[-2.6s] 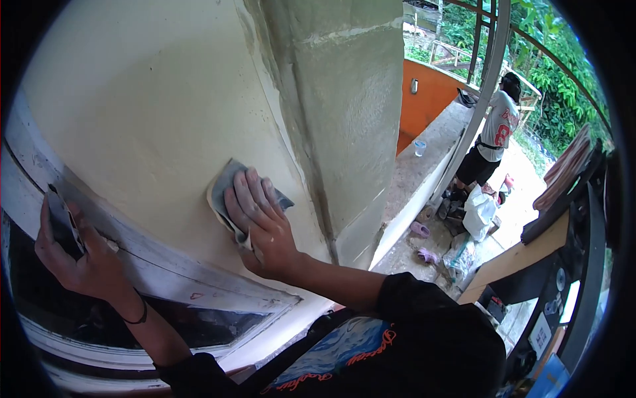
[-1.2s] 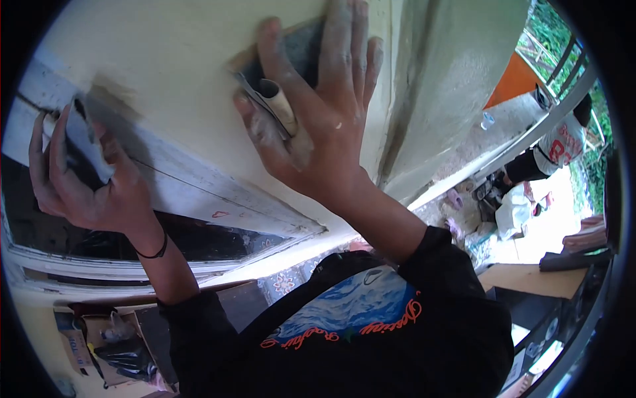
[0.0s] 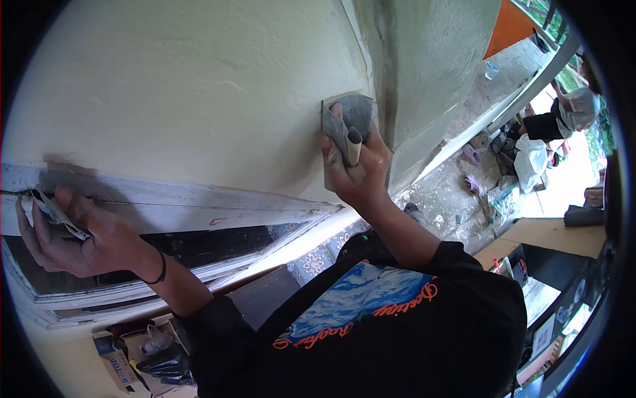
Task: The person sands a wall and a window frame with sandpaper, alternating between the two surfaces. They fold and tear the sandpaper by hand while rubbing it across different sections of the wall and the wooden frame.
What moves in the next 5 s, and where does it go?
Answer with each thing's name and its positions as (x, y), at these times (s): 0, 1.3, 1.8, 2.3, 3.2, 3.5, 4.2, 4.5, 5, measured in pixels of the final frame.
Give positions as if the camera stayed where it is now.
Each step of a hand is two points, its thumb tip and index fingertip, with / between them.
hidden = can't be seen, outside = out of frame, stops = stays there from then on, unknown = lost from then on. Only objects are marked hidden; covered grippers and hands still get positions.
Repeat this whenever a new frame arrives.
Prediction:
large folded gray sandpaper: (348, 129) (351, 170) (335, 165) (346, 181) (353, 199) (354, 213) (356, 200) stops
small folded gray sandpaper: (57, 216) (53, 220) (55, 218) (58, 216) (56, 218) (52, 219) (41, 235) (42, 236) (47, 232)
left hand: (63, 183)/(39, 194) (62, 179)/(40, 200) (62, 180)/(45, 197) (65, 182)/(46, 194) (67, 177)/(42, 198) (63, 179)/(39, 202) (54, 201)/(34, 208) (53, 200)/(38, 206) (51, 194)/(47, 205)
right hand: (326, 145)/(328, 109) (337, 174)/(338, 163) (329, 174)/(327, 172) (337, 189)/(338, 183) (359, 191)/(355, 196) (355, 200)/(353, 202) (357, 192)/(359, 193) (362, 187)/(363, 189) (358, 188)/(359, 188)

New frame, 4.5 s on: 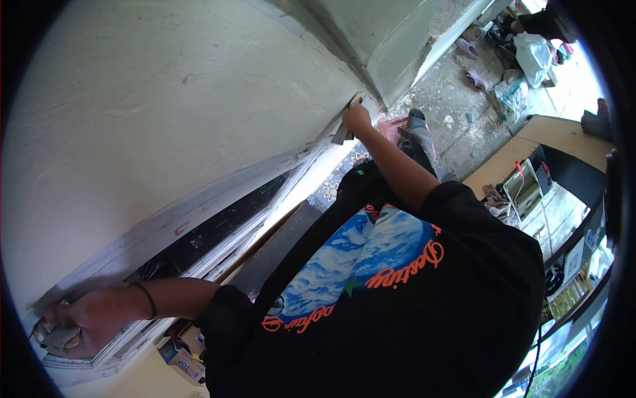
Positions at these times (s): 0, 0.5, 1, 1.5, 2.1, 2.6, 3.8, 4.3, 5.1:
large folded gray sandpaper: (346, 122) (339, 125) (341, 123) (341, 124) (342, 122) (337, 125) (355, 131) (359, 134) (340, 126)
small folded gray sandpaper: (58, 337) (59, 329) (60, 330) (60, 331) (59, 330) (59, 332) (59, 318) (58, 318) (59, 332)
left hand: (48, 309)/(45, 320) (45, 304)/(49, 310) (51, 306)/(47, 315) (47, 303)/(48, 313) (48, 305)/(47, 315) (48, 306)/(49, 312) (45, 294)/(46, 307) (44, 292)/(44, 309) (44, 309)/(43, 319)
right hand: (345, 111)/(348, 112) (339, 114)/(342, 113) (340, 115)/(343, 115) (341, 113)/(344, 113) (341, 113)/(345, 113) (337, 114)/(342, 112) (347, 126)/(343, 124) (349, 129)/(349, 129) (343, 110)/(346, 110)

